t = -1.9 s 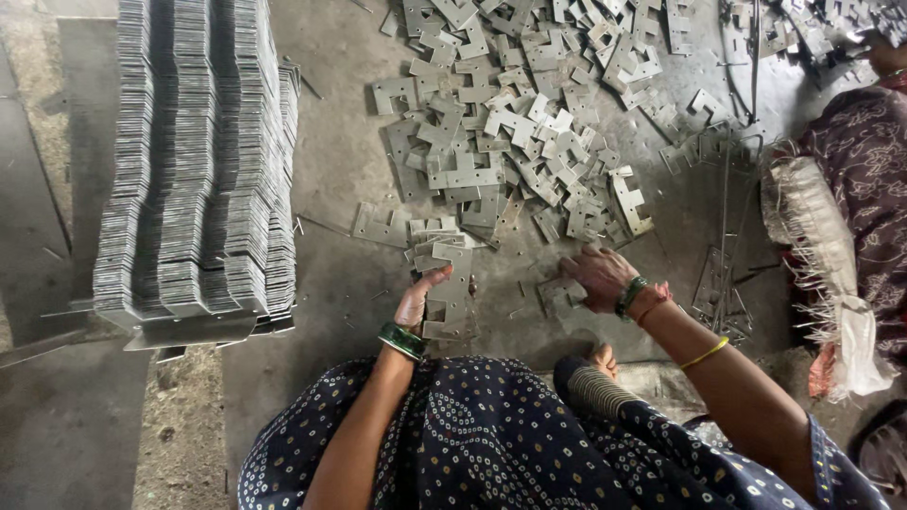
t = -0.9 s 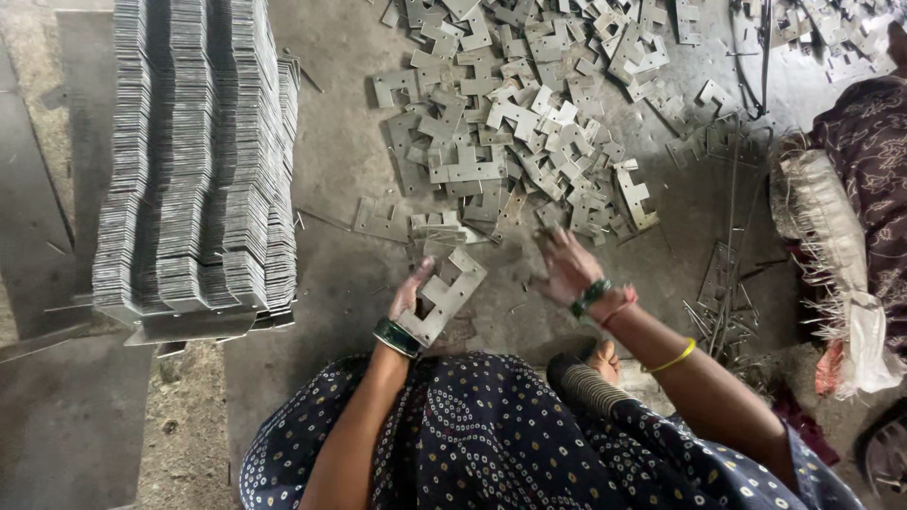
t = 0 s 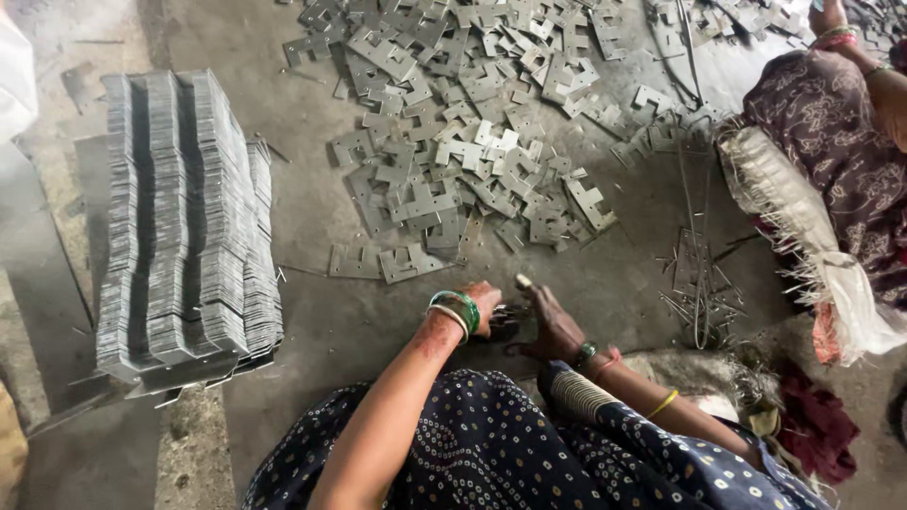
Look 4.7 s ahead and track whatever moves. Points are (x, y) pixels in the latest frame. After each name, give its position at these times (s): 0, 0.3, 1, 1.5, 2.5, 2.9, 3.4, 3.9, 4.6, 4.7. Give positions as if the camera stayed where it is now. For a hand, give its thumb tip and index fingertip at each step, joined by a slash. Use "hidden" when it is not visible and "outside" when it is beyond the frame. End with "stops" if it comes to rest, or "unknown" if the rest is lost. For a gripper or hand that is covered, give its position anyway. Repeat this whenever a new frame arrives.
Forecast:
small stack of notched metal plates: (503, 319) (486, 314) (493, 306) (486, 309) (472, 325) (471, 322) stops
left hand: (487, 330)/(492, 300) (492, 330)/(475, 300) (438, 282)/(451, 263) (461, 296)/(461, 276) (154, 380)/(118, 273) (150, 373)/(121, 289) (173, 301)/(169, 296) (171, 302)/(164, 298) (169, 313)/(163, 312) (168, 319)/(159, 318)
right hand: (516, 345)/(522, 279) (506, 338)/(495, 300) (508, 335)/(524, 273) (508, 339)/(512, 282) (483, 337)/(480, 306) (483, 334)/(481, 305) (476, 337)/(473, 305) (474, 341)/(474, 305) (476, 333)/(465, 301) (477, 332)/(465, 300)

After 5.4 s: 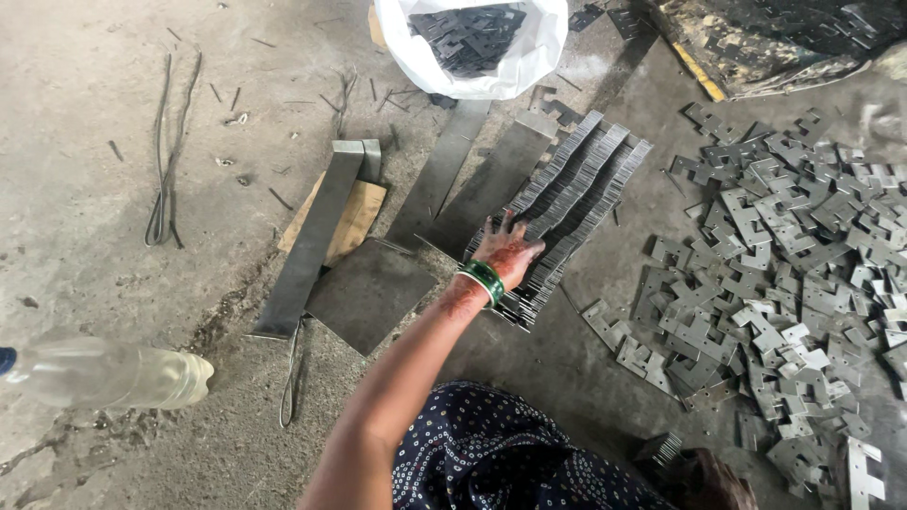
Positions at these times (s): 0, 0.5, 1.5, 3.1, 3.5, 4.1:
left hand: (524, 259)/(538, 247) (512, 266)/(524, 251) (513, 266)/(524, 243) (516, 257)/(525, 231) (517, 260)/(524, 245) (522, 256)/(526, 239)

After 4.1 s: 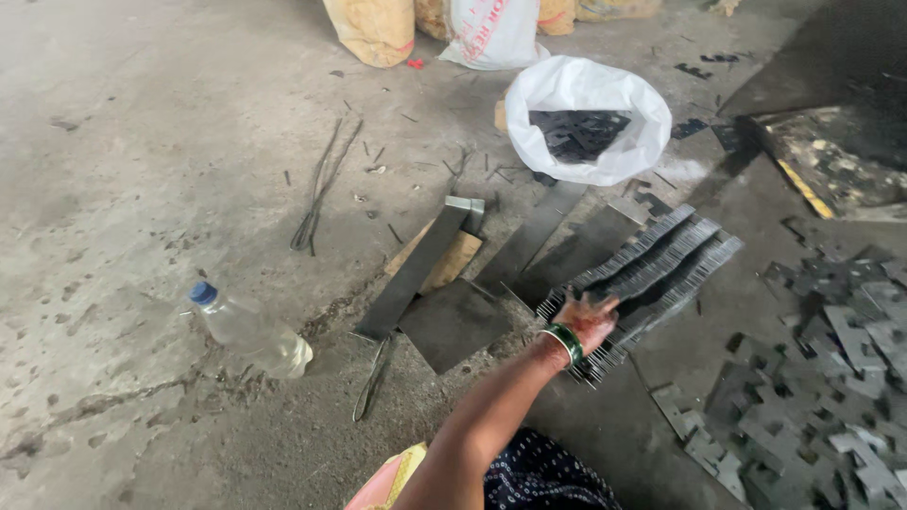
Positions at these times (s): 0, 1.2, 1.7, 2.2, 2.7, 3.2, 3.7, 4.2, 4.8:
E-shaped metal plate: hidden hidden hidden hidden hidden hidden (629, 336) (612, 312) (615, 302)
left hand: (602, 325)/(608, 311) (595, 314)/(591, 309) (588, 313)/(591, 303) (595, 315)/(596, 313) (582, 322)/(597, 315) (595, 328)/(596, 327) (617, 336)/(630, 318) (604, 315)/(601, 304) (606, 302)/(601, 292)
right hand: outside/(719, 488) outside outside outside outside outside unknown

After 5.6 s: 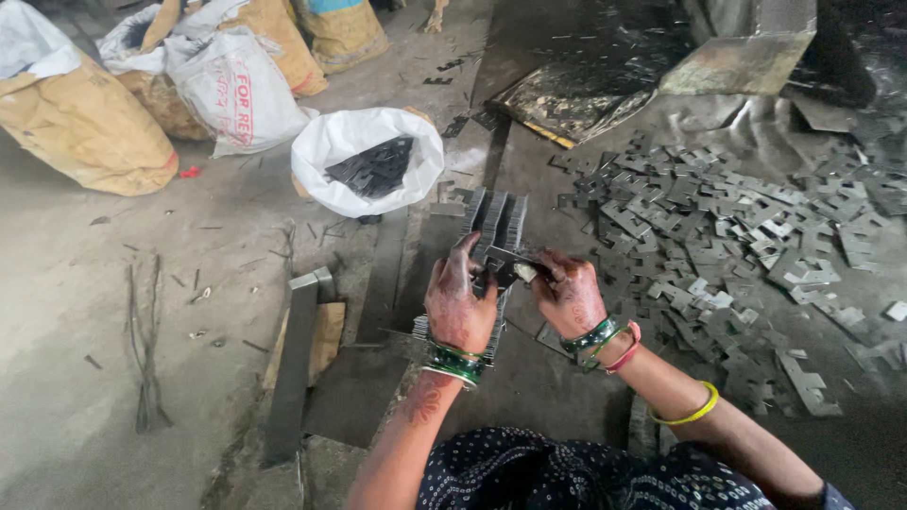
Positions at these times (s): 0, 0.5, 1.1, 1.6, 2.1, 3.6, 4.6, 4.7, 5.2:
E-shaped metal plate: (510, 265) (542, 261) (566, 272) (584, 280) (612, 281) (497, 268) hidden hidden hidden
left hand: (494, 278)/(476, 235) (528, 271)/(510, 250) (551, 278)/(530, 260) (551, 275)/(531, 264) (589, 314)/(591, 298) (415, 327)/(394, 304) (400, 300)/(404, 292) (401, 297)/(408, 294) (416, 285)/(421, 294)
right hand: (529, 275)/(525, 257) (569, 276)/(565, 253) (589, 288)/(586, 267) (608, 288)/(610, 277) (642, 292)/(648, 291) (537, 264)/(526, 251) (432, 335)/(460, 294) (422, 338)/(452, 292) (437, 354)/(446, 302)

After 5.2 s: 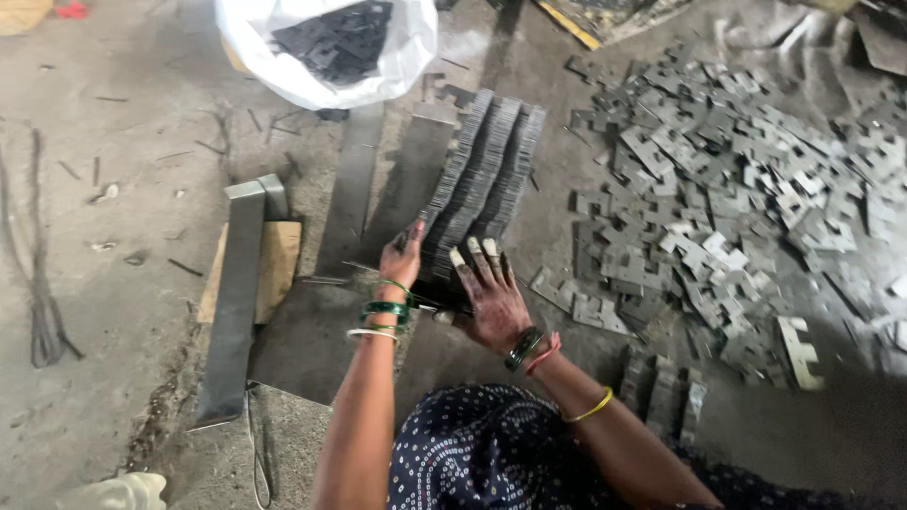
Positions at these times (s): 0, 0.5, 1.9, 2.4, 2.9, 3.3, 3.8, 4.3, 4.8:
small stack of notched metal plates: (660, 399) (647, 391) (649, 397) (643, 390) (629, 385) (630, 382) (634, 376) stops
left hand: (419, 222)/(416, 229) (409, 229)/(405, 227) (411, 234)/(401, 239) (422, 246)/(396, 229) (406, 250)/(389, 240) (406, 252)/(392, 245) (411, 228)/(395, 240) (409, 236)/(387, 233) (398, 223)/(398, 221)
right hand: (452, 316)/(465, 254) (645, 401)/(650, 340) (657, 385)/(666, 355) (646, 395)/(652, 366) (638, 410)/(634, 368) (629, 431)/(636, 367) (631, 424)/(640, 366) (633, 424)/(641, 363) (640, 397)/(660, 349)

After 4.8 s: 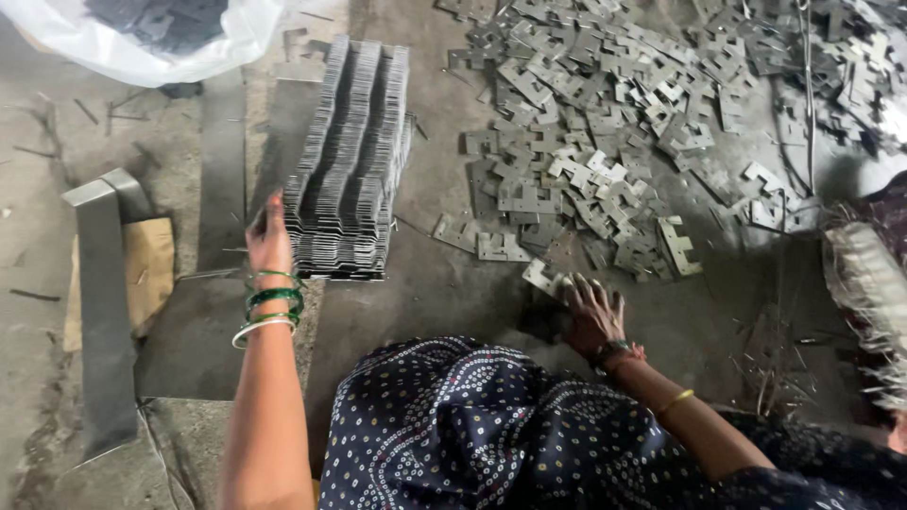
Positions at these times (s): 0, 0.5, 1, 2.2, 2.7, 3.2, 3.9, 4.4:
small stack of notched metal plates: (553, 305) (563, 316) (563, 316) (561, 318) (559, 307) (561, 311) (528, 306) (528, 306)
left hand: (277, 198)/(281, 197) (280, 181)/(285, 205) (283, 186)/(284, 210) (286, 186)/(289, 201) (289, 187)/(294, 203) (299, 179)/(300, 183) (220, 205)/(255, 200) (287, 199)/(293, 196)
right hand: (558, 327)/(569, 279) (564, 288)/(568, 245) (569, 271)/(572, 239) (553, 366)/(561, 312) (562, 336)/(573, 297) (557, 345)/(564, 322) (313, 275)/(302, 225) (319, 279)/(310, 213)

